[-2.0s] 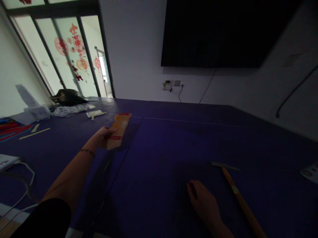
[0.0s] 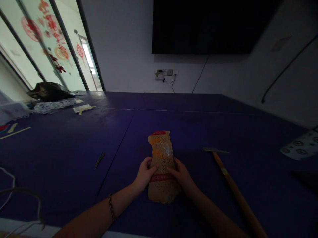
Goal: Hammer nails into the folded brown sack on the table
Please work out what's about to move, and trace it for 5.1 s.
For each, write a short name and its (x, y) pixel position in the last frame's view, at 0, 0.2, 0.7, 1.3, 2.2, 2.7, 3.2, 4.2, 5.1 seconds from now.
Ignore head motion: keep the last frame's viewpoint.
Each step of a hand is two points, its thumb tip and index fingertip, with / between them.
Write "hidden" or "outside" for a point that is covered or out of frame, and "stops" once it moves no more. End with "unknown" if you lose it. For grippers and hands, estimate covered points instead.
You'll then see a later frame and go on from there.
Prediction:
folded brown sack with red stripes: (162, 167) (169, 161) (180, 153) (183, 159) (170, 151) (167, 151) (164, 156) (163, 161) (162, 162)
left hand: (160, 165)/(157, 161) (163, 168)/(159, 163) (164, 168)/(162, 165) (162, 164)/(162, 163) (152, 158)/(157, 152) (149, 156)/(148, 149) (146, 155)/(142, 147) (155, 171)/(161, 163) (156, 176)/(159, 166)
right hand: (167, 167)/(168, 158) (174, 162)/(173, 155) (182, 154)/(182, 151) (186, 157)/(185, 154) (168, 155)/(170, 151) (166, 158)/(166, 154) (172, 163)/(173, 160) (192, 154)/(208, 148) (165, 155)/(165, 158)

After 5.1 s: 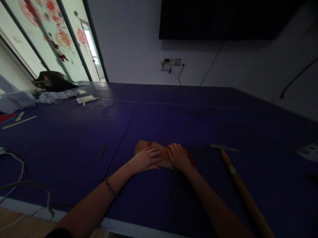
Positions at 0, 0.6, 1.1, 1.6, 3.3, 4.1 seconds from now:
bunch of metal nails: (103, 151) (103, 151) (103, 151) (103, 151) (112, 154) (129, 155)
left hand: (159, 169)/(163, 160) (158, 168)/(163, 161) (159, 170)/(163, 161) (159, 163)/(163, 158) (113, 153)/(112, 156) (125, 160)/(126, 158)
right hand: (169, 149)/(168, 152) (170, 151)/(168, 153) (170, 152)/(168, 151) (170, 152)/(170, 152) (162, 156)/(165, 157) (163, 156)/(165, 158)

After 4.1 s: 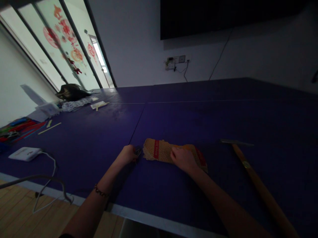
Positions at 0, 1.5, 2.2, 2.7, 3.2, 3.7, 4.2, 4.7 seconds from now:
left hand: (135, 158)/(136, 156) (164, 144)/(163, 146) (174, 149)/(174, 152) (181, 148)/(180, 150) (183, 154)/(185, 155) stops
right hand: (171, 153)/(174, 155) (171, 153)/(173, 154) (186, 159)/(184, 148) (185, 162)/(183, 149) stops

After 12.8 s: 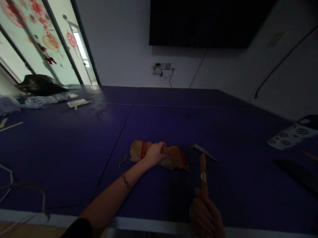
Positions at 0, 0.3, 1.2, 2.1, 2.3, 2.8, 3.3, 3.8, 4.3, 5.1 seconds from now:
single metal nail: hidden hidden hidden (107, 159) (108, 177) (110, 175) (112, 161) (114, 149) hidden hidden
left hand: (168, 157)/(167, 148) (139, 152)/(139, 153) (121, 167)/(120, 170) (110, 162)/(111, 165) (108, 167)/(107, 168) (110, 175)/(108, 176) (118, 162)/(117, 165) (114, 151)/(112, 152) (125, 159)/(120, 160) (118, 152)/(118, 154)
right hand: (198, 196)/(205, 204) (197, 195)/(210, 210) (197, 196)/(208, 209) (196, 196)/(205, 203) (197, 196)/(205, 202) (196, 194)/(210, 210) (196, 196)/(208, 208) (195, 195)/(204, 204) (196, 195)/(201, 200) (194, 195)/(202, 203)

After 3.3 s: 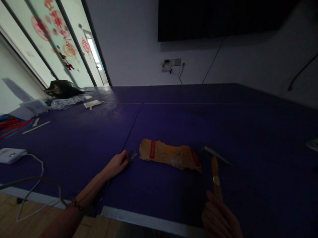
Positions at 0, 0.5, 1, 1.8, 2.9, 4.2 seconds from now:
hammer with wooden handle: (216, 180) (214, 180) (214, 179) (213, 180) (200, 176) (200, 176)
bunch of metal nails: (133, 156) (133, 156) (134, 155) hidden (126, 155) (126, 155)
single metal nail: (122, 158) (124, 147) hidden hidden (123, 155) (123, 155)
left hand: (128, 159)/(127, 162) (124, 149)/(122, 149) (134, 157)/(130, 157) (128, 150)/(128, 151) (178, 155)/(178, 156) (178, 156)/(179, 157)
right hand: (209, 200)/(224, 216) (209, 199)/(219, 211) (209, 199)/(216, 205) (207, 199)/(216, 209) (198, 196)/(196, 201) (198, 195)/(198, 204)

